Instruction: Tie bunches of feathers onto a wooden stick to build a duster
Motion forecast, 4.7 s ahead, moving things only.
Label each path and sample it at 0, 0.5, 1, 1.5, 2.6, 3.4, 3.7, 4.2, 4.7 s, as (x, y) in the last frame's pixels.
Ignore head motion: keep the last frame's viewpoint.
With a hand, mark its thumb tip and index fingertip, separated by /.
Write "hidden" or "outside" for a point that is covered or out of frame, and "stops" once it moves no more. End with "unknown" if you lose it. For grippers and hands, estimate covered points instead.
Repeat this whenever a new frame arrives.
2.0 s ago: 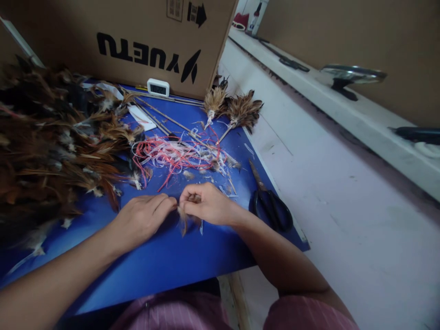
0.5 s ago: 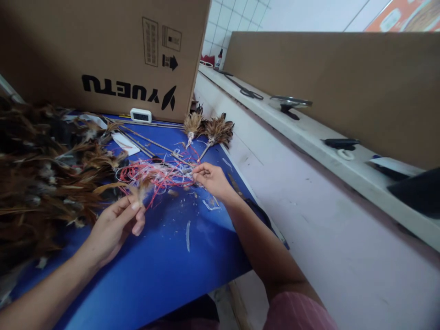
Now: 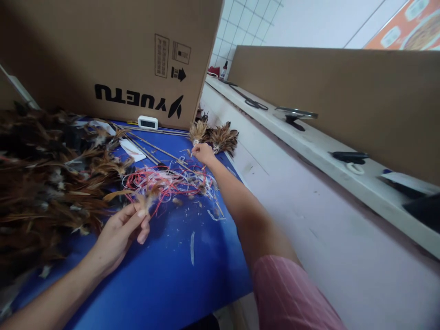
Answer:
small bunch of brown feathers on a stick: (145, 203) (146, 200) (146, 201) (148, 201) (171, 222) (172, 227) (172, 225) (172, 223) (174, 226)
left hand: (148, 210)/(144, 224) (149, 209)/(144, 223) (148, 210)/(144, 222) (151, 213)/(146, 223) (160, 227)/(158, 233) (162, 229)/(161, 237) stops
right hand: (194, 154)/(192, 154) (185, 152)/(188, 153) (188, 173)/(187, 166) (188, 214)/(186, 213) (178, 230)/(176, 231) (174, 238)/(179, 241) (166, 239)/(177, 243) (174, 231)/(177, 230) (174, 239)/(180, 236)

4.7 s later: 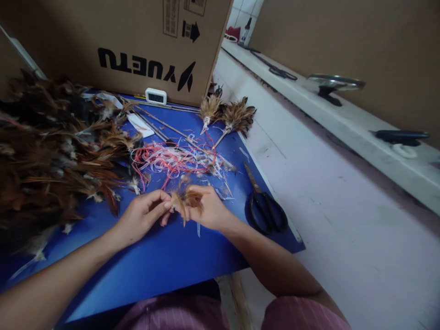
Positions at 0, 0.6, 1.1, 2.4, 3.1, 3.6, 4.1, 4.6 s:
small bunch of brown feathers on a stick: (181, 200) (185, 204) (183, 204) (166, 184) (170, 190) (165, 184) stops
short bent white string scrap: (226, 197) (226, 197) (226, 197) hidden (223, 196) (218, 214) stops
left hand: (172, 203)/(170, 211) (172, 205)/(170, 214) (173, 205)/(170, 214) (164, 192)/(159, 200) (168, 199)/(161, 205) (165, 195)/(158, 202) stops
right hand: (182, 211)/(187, 209) (176, 214)/(178, 209) (182, 209)/(176, 207) (208, 180)/(208, 173) (232, 195)/(228, 192) (228, 192)/(225, 189) (224, 169)/(222, 170) (233, 180)/(230, 175)

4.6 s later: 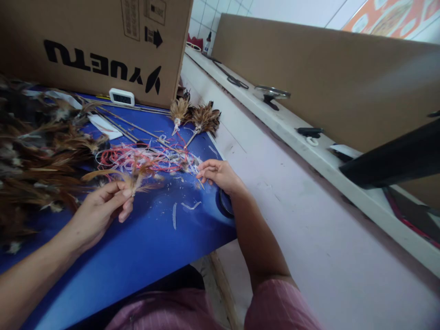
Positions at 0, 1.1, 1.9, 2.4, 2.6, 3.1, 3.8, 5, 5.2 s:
long white plastic string: hidden hidden hidden hidden hidden (194, 167) (198, 162) (210, 149) (212, 146)
right hand: (202, 174)/(199, 170) (190, 166)/(190, 169) (187, 166)/(183, 163) (193, 164)/(193, 166) (195, 164)/(196, 164) (200, 160)/(197, 158) (203, 163)/(200, 157) (213, 148)/(210, 150) (213, 147)/(213, 149)

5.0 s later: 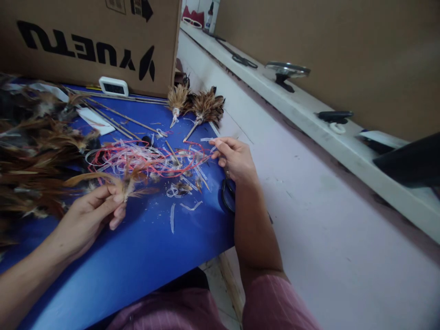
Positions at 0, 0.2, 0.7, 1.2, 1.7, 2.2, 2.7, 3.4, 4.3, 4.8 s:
small bunch of brown feathers on a stick: (127, 185) (127, 185) (127, 186) (126, 186) (109, 178) (104, 184) (113, 187) (109, 181) (127, 183) (139, 191)
long white plastic string: (210, 142) (212, 139) (226, 152) (212, 146) (162, 158) (117, 196) (119, 203) (123, 203) (128, 213) (122, 225)
left hand: (126, 197)/(121, 203) (127, 197)/(122, 203) (126, 197)/(121, 203) (124, 197)/(120, 203) (118, 193)/(112, 203) (114, 194)/(111, 199) (118, 191)/(113, 200) (115, 191)/(106, 198) (124, 194)/(121, 201) (129, 199)/(129, 204)
right hand: (214, 141)/(211, 144) (213, 141)/(214, 142) (232, 129)/(228, 133) (216, 138)/(214, 139) (161, 146)/(163, 148) (106, 155)/(107, 155) (130, 160)/(129, 161) (169, 164)/(170, 165) (114, 225)/(121, 215) (115, 237)/(124, 233)

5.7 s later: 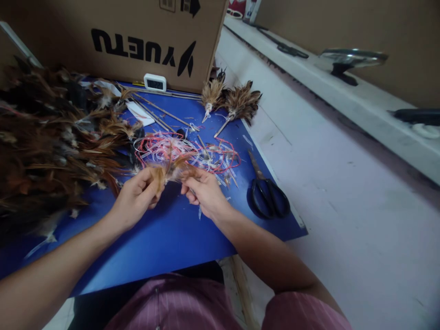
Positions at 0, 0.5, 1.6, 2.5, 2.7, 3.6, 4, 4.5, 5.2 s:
small bunch of brown feathers on a stick: (172, 172) (172, 176) (171, 174) (169, 173) (171, 176) (174, 183) (176, 181) (167, 186) (170, 188)
long white plastic string: (176, 182) (169, 186) (167, 185) (167, 185) (166, 186) (156, 178) (158, 180) (156, 181) (160, 184)
left hand: (164, 179)/(160, 186) (168, 182)/(163, 190) (170, 184)/(170, 188) (171, 183)/(172, 181) (172, 185)/(173, 182) (168, 181)/(169, 180) (166, 184)/(169, 180) (163, 183)/(166, 184) (163, 188)/(168, 191)
right hand: (181, 179)/(182, 177) (168, 186)/(173, 187) (167, 185)/(170, 190) (170, 188)/(161, 187) (171, 189)/(164, 194) (173, 195)/(173, 202) (171, 181)/(172, 188) (168, 199)/(168, 209) (178, 189)/(174, 190)

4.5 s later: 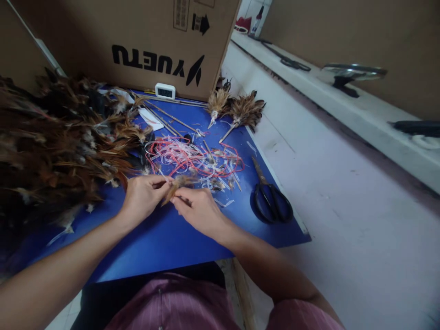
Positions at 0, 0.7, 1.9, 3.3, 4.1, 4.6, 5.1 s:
small bunch of brown feathers on a stick: (175, 186) (178, 188) (180, 197) (179, 194) (179, 199) (186, 205) (188, 185)
long white plastic string: (165, 181) (169, 183) (171, 193) (169, 188) (172, 191) (175, 193) (174, 184)
left hand: (171, 183)/(174, 184) (171, 187)/(176, 191) (173, 195)/(171, 206) (171, 194)/(168, 205) (172, 197)/(171, 208) (176, 203)/(174, 213) (174, 184)/(174, 180)
right hand: (176, 198)/(175, 207) (185, 189)/(181, 190) (180, 189)/(182, 191) (182, 206)/(173, 205) (181, 206)/(179, 203) (185, 193)/(183, 197) (177, 184)/(179, 186)

